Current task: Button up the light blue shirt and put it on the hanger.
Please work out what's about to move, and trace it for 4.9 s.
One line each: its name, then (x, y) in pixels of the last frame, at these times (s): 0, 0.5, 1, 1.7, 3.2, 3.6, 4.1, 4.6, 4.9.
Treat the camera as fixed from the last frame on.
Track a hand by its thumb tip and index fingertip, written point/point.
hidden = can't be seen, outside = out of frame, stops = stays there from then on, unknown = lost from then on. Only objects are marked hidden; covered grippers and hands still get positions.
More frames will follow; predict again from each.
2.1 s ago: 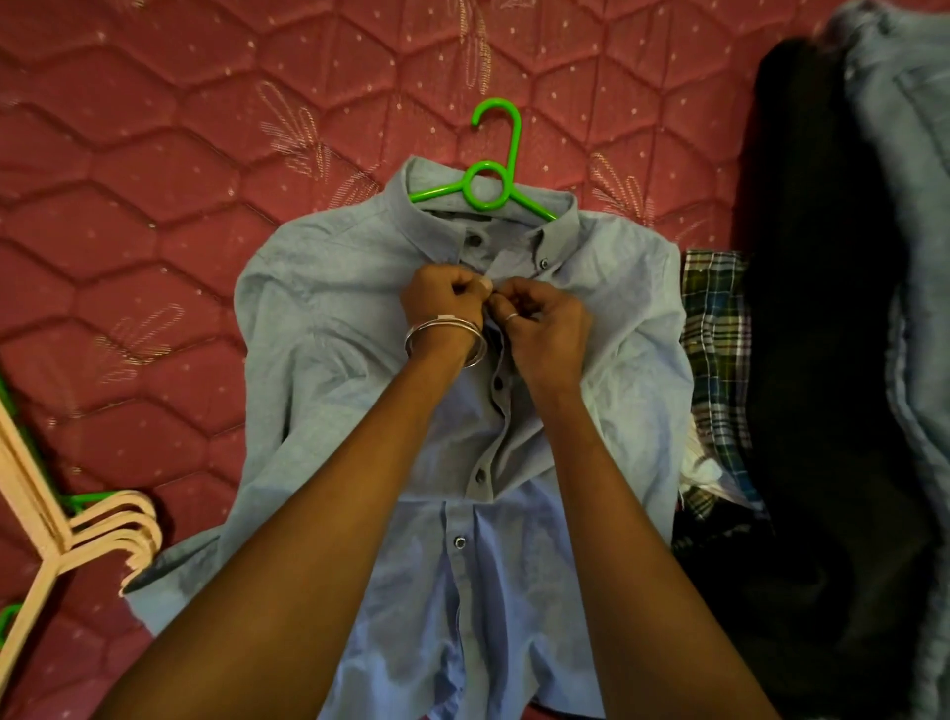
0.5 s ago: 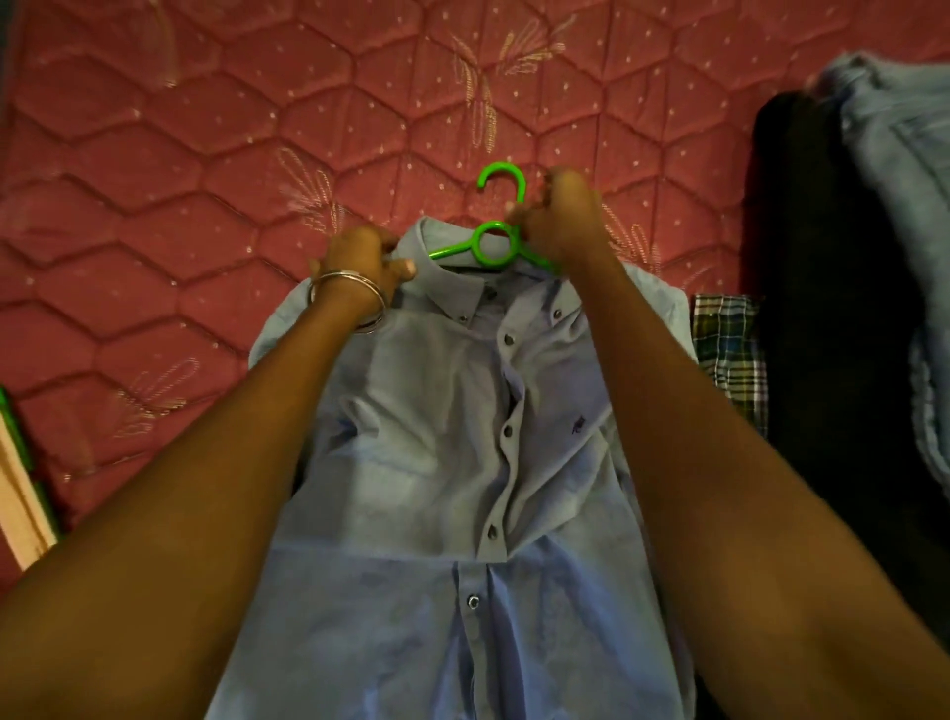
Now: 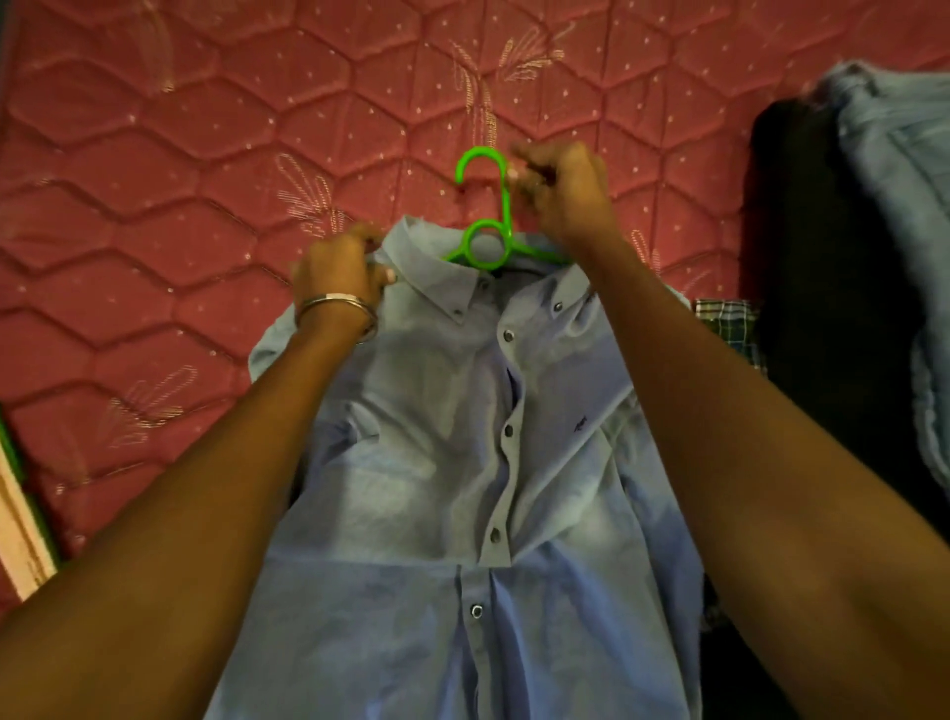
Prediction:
green plastic hanger: (485, 245) (485, 248) (485, 248) (485, 248) (485, 248) (485, 248) (485, 248) (485, 248) (476, 269)
left hand: (382, 267)/(375, 240) (481, 263)/(483, 256) (494, 264)/(484, 282) (492, 281)/(487, 269) (498, 281)/(495, 239) (498, 283)/(489, 252) (474, 278)/(486, 240) (364, 259)/(361, 238) (394, 329)/(393, 302)
right hand: (513, 177)/(517, 181) (534, 276)/(538, 297) (515, 306)/(508, 290) (507, 291)/(503, 286) (506, 296)/(512, 292) (509, 301)/(510, 292) (495, 288)/(506, 285) (537, 179)/(529, 171) (469, 257)/(488, 236)

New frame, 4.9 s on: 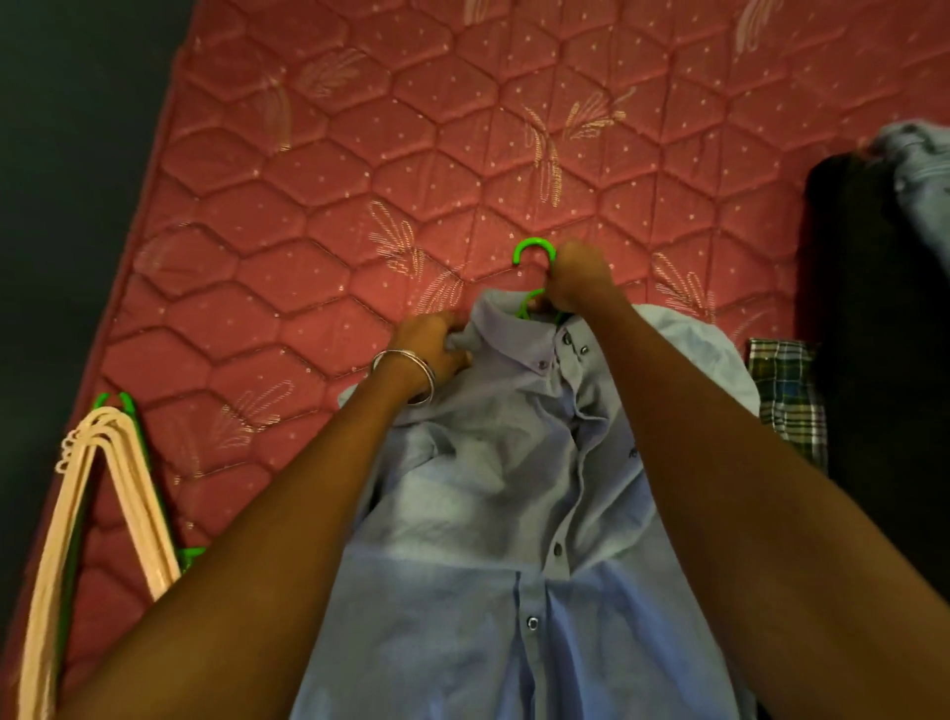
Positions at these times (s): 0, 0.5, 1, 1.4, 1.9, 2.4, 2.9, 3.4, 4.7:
light blue button-up shirt: (527, 534) outside hidden hidden hidden hidden hidden hidden hidden
green plastic hanger: (539, 304) (689, 299) hidden hidden hidden hidden hidden hidden hidden
left hand: (466, 356)/(464, 332) (581, 350)/(513, 300) unknown
right hand: (535, 294)/(552, 275) (688, 311)/(757, 243) unknown

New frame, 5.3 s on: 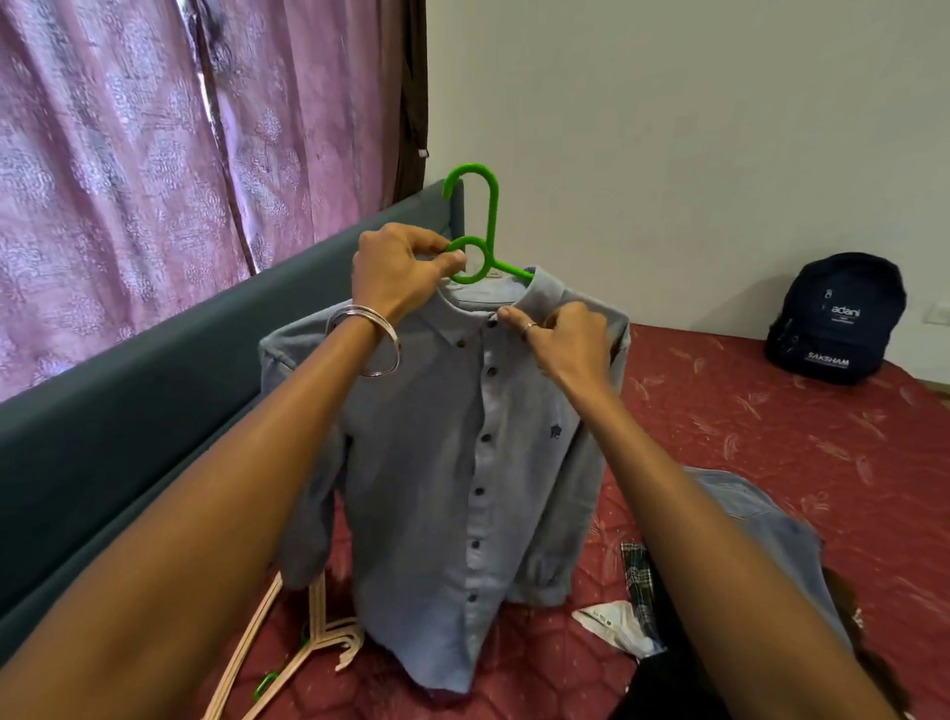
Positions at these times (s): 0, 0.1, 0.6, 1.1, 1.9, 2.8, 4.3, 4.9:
light blue button-up shirt: (453, 468) (460, 466) (467, 455) (449, 457) (433, 455) hidden hidden hidden
green plastic hanger: (469, 260) (473, 261) (475, 269) (481, 272) (400, 253) hidden hidden hidden
left hand: (467, 251)/(457, 249) (469, 257)/(461, 254) (471, 264)/(460, 260) (473, 267)/(466, 253) (376, 242)/(366, 250) unknown
right hand: (497, 300)/(540, 345) (508, 277)/(534, 329) (512, 332)/(520, 358) (545, 315)/(551, 282) (481, 331)/(470, 254) unknown

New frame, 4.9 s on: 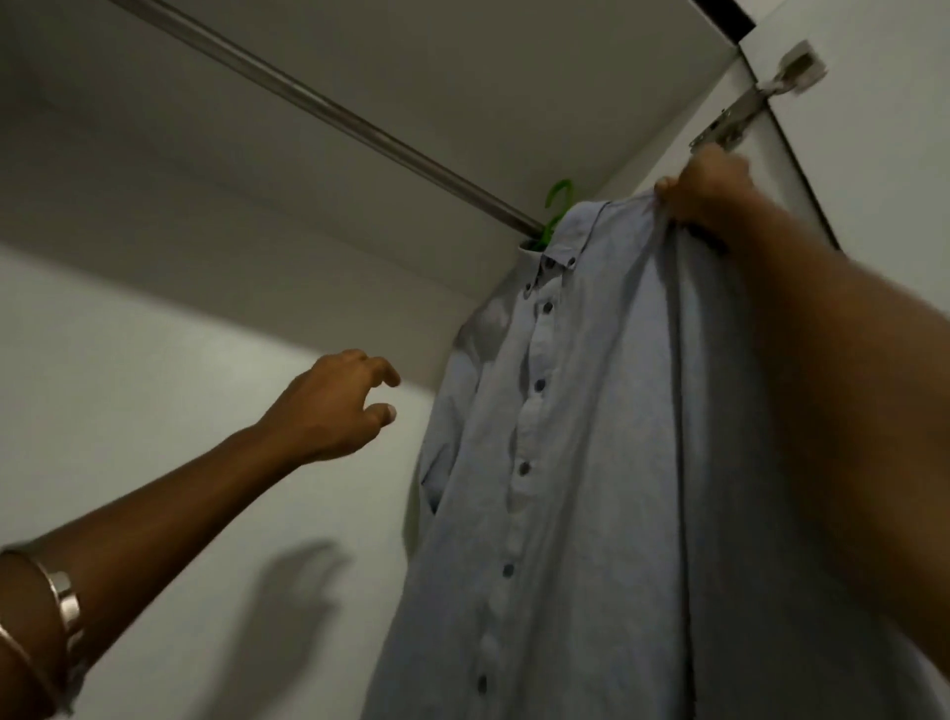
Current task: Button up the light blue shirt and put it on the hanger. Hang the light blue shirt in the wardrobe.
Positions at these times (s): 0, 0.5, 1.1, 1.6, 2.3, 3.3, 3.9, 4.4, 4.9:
light blue button-up shirt: (572, 482) (576, 514) (595, 577) outside hidden hidden hidden hidden hidden
green plastic hanger: (552, 226) (545, 265) (544, 265) (451, 233) hidden hidden hidden hidden hidden
left hand: (398, 404)/(400, 373) (400, 403)/(400, 368) (402, 444)/(405, 402) outside unknown
right hand: (664, 173)/(694, 176) (640, 212)/(670, 211) (675, 302)/(707, 244) outside/(912, 646) unknown

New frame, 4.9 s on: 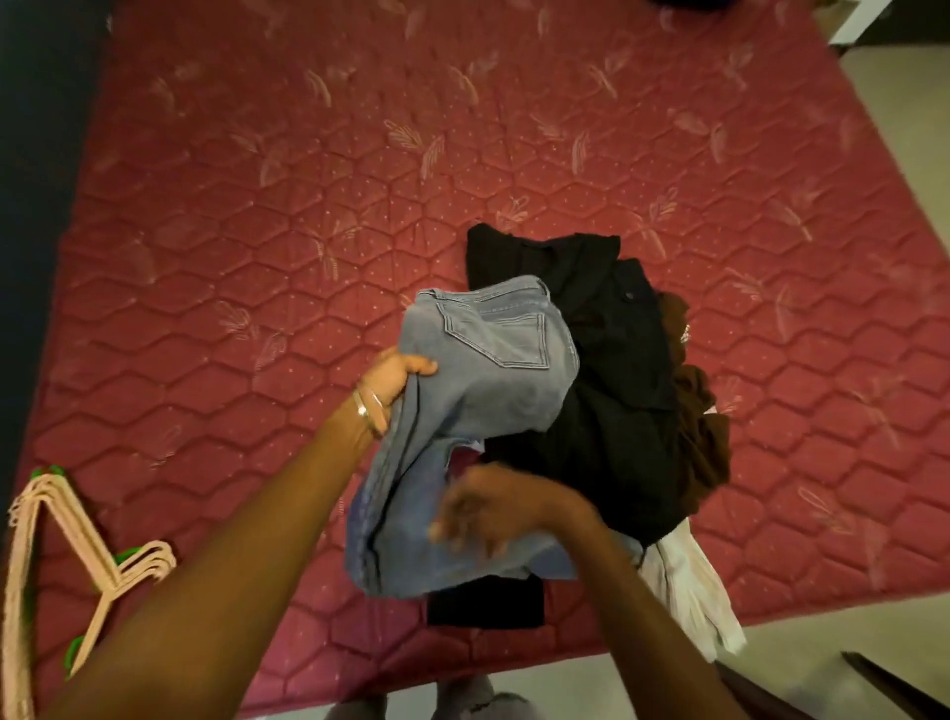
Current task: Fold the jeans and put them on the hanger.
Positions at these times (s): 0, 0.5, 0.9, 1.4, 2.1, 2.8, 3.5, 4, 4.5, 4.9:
blue jeans: (453, 430) (87, 696) outside hidden hidden hidden hidden hidden hidden hidden
left hand: (435, 381)/(445, 377) (112, 355)/(218, 338) outside outside unknown
right hand: (444, 528)/(444, 536) (348, 401)/(327, 437) (21, 35)/outside outside unknown

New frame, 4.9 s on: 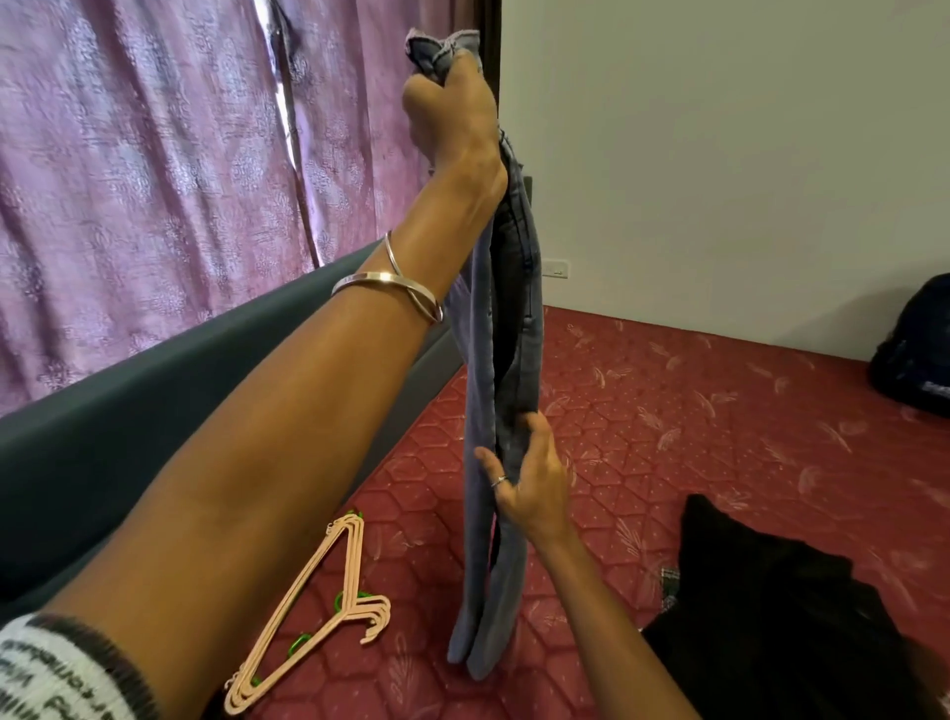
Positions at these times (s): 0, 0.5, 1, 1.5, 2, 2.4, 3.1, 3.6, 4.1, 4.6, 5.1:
blue jeans: (497, 364) (467, 374) (620, 352) (586, 530) (504, 605) (503, 629) (513, 622) (591, 630) (583, 640) (475, 610) (461, 605)
left hand: (470, 83)/(473, 86) (438, 96)/(438, 105) (408, 197)/(422, 196) (407, 429)/(428, 424) (351, 507)/(370, 498) (326, 582)/(330, 582) outside/(558, 666) (591, 717)/(609, 663) (549, 680)/(564, 669) (383, 575)/(389, 593) (373, 584)/(365, 574)
right hand: (478, 448)/(519, 411) (445, 463)/(458, 449) (763, 412)/(746, 390) (644, 574)/(644, 569) outside/(549, 706) outside (651, 674)/(653, 697) (785, 702)/(831, 714) (718, 629)/(749, 623) (413, 642)/(424, 614) (527, 649)/(567, 647)

